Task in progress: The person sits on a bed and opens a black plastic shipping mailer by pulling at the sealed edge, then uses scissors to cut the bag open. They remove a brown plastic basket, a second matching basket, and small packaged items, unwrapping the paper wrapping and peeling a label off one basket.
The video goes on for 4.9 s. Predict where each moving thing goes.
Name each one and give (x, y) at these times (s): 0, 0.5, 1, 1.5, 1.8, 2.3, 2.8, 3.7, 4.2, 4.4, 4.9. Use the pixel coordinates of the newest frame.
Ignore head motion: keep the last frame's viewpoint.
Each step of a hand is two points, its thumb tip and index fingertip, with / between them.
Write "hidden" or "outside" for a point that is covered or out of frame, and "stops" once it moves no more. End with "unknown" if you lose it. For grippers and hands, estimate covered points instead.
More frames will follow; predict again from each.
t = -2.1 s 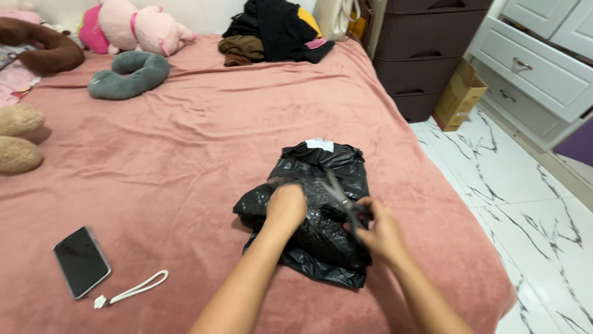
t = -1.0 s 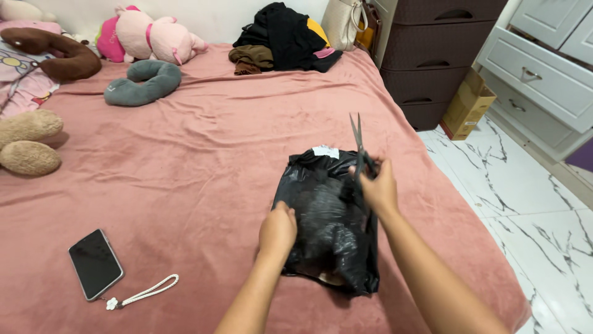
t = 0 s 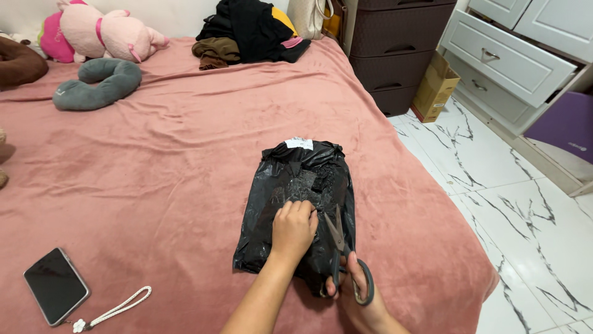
scissors with dark handles: (345, 252) (328, 228) (319, 223) (318, 223) (314, 218) (312, 222) (310, 223) (311, 222) (304, 221) (303, 224) (304, 226)
left hand: (316, 213)/(311, 212) (309, 197)/(304, 198) (298, 192)/(294, 194) (296, 193)/(292, 193) (296, 193)/(291, 194) (297, 195)/(293, 197) (290, 191)/(285, 195) (292, 193)/(287, 195) (294, 194)/(289, 197) (291, 194)/(286, 197) (286, 195)/(281, 198)
right hand: (354, 256)/(329, 263) (336, 231)/(325, 255) (325, 226)/(320, 251) (324, 224)/(315, 244) (318, 220)/(312, 236) (313, 223)/(309, 240) (317, 224)/(310, 240) (318, 222)/(308, 235) (308, 218)/(301, 232) (306, 223)/(300, 239) (308, 229)/(305, 245)

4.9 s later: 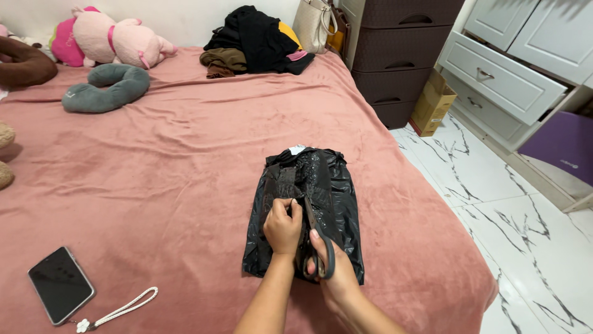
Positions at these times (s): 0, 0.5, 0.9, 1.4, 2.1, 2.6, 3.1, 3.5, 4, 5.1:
scissors with dark handles: (314, 230) (317, 221) (317, 228) (326, 222) (319, 225) (364, 221) (367, 221) stops
left hand: (294, 200)/(288, 203) (298, 203)/(293, 206) (285, 200)/(281, 204) (298, 199)/(292, 199) (283, 202)/(276, 206) (310, 198)/(311, 195) (316, 193)/(311, 192) (301, 188)/(297, 191) (314, 190)/(314, 178) (287, 175)/(284, 175)
right hand: (316, 233)/(313, 249) (319, 221)/(318, 236) (323, 232)/(318, 246) (328, 220)/(327, 239) (324, 226)/(322, 239) (360, 228)/(375, 219) (317, 194)/(323, 190) (323, 194)/(329, 194) (328, 205)/(333, 203) (331, 206)/(336, 201)

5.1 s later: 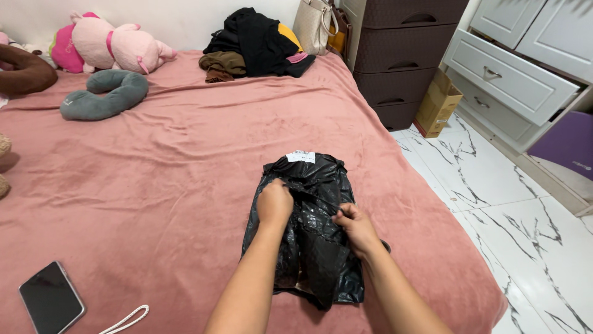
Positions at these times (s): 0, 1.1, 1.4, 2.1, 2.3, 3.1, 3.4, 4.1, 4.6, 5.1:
black plastic shipping mailer: (304, 228) (307, 229) (312, 229) (308, 227) (306, 228) (299, 237) (299, 238) (299, 235) (297, 238) (296, 240)
scissors with dark handles: (384, 245) (384, 245) (384, 245) (384, 245) (384, 245) (384, 245) (360, 233) (370, 236) (387, 253) (328, 259)
left hand: (285, 182)/(283, 182) (308, 181)/(314, 176) (283, 167)/(284, 163) (285, 206)/(276, 202) (269, 198)/(262, 194) (300, 218)/(302, 215) (301, 221)/(300, 219) (303, 213)/(300, 203) (298, 222)/(296, 220) (295, 220)/(293, 222)
right hand: (332, 215)/(337, 209) (318, 174)/(318, 184) (363, 168)/(360, 171) (338, 205)/(345, 196) (339, 221)/(346, 217) (363, 212)/(359, 220) (351, 232)/(361, 223) (372, 244)/(375, 241) (401, 259)/(386, 255) (346, 259)/(336, 262)

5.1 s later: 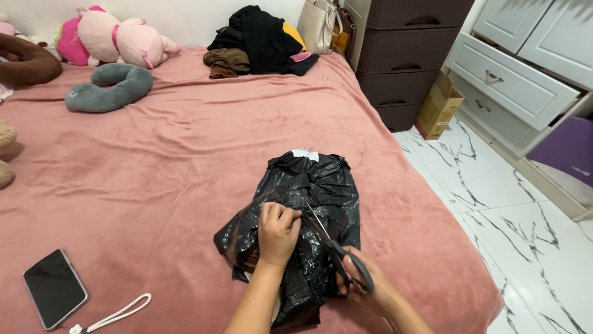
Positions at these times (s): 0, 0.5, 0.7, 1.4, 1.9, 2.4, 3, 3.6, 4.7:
scissors with dark handles: (334, 247) (331, 243) (329, 244) (309, 235) (308, 237) (316, 241) (309, 235) (299, 217) (343, 172)
left hand: (298, 214)/(295, 216) (296, 216)/(294, 215) (294, 213)/(292, 212) (294, 217)/(291, 217) (288, 213)/(284, 213) (282, 207)/(278, 208) (281, 208)/(276, 210) (281, 198)/(276, 200) (299, 187)/(307, 176)
right hand: (347, 254)/(336, 257) (342, 249)/(335, 255) (341, 252)/(334, 258) (321, 240)/(311, 251) (321, 241)/(308, 252) (330, 243)/(315, 253) (322, 235)/(309, 249) (311, 211)/(304, 225) (338, 194)/(348, 178)

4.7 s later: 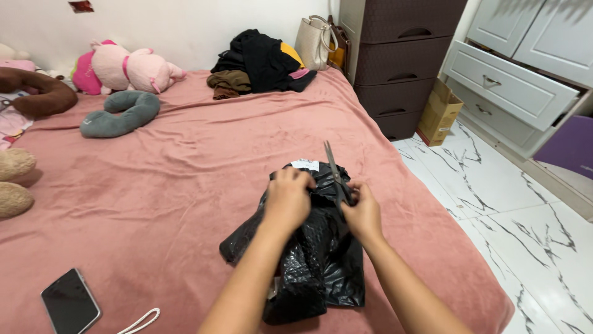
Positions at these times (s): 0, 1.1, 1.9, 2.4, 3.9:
scissors with dark handles: (337, 178) (346, 207) (299, 292) (351, 285) (315, 203)
left hand: (300, 197)/(308, 186) (269, 207)/(240, 194) (232, 217)/(234, 222) (232, 217)/(244, 217) (278, 165)/(270, 170)
right hand: (340, 202)/(348, 186) (333, 215)/(346, 201) (323, 299)/(313, 277) (369, 292)/(363, 270) (322, 218)/(333, 203)

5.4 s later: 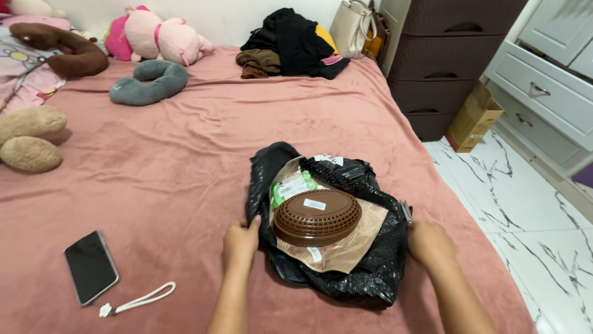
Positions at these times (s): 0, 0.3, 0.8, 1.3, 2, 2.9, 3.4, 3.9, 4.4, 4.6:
black plastic shipping mailer: (328, 226) (331, 221) (333, 224) (332, 224) (340, 223) (338, 228) (338, 228) (337, 225) (328, 229) (329, 228)
scissors with dark handles: (410, 221) (414, 231) (414, 231) (411, 229) (446, 225) (318, 252) (316, 253) (315, 261) (322, 277) (317, 282)
left hand: (258, 217)/(249, 224) (260, 204)/(266, 215) (266, 200)/(269, 212) (258, 193)/(269, 196) (297, 204)/(271, 176) (276, 243)/(274, 186) (277, 235)/(269, 183) (272, 208)/(251, 197) (253, 210)/(258, 206) (258, 207)/(261, 201)
right hand: (408, 237)/(410, 235) (294, 266)/(305, 247) (322, 257)/(321, 245) (407, 232)/(421, 227) (440, 239)/(437, 227) (329, 273)/(333, 244) (324, 271)/(330, 246) (333, 275)/(335, 259) (339, 298)/(337, 281) (332, 285)/(322, 298)

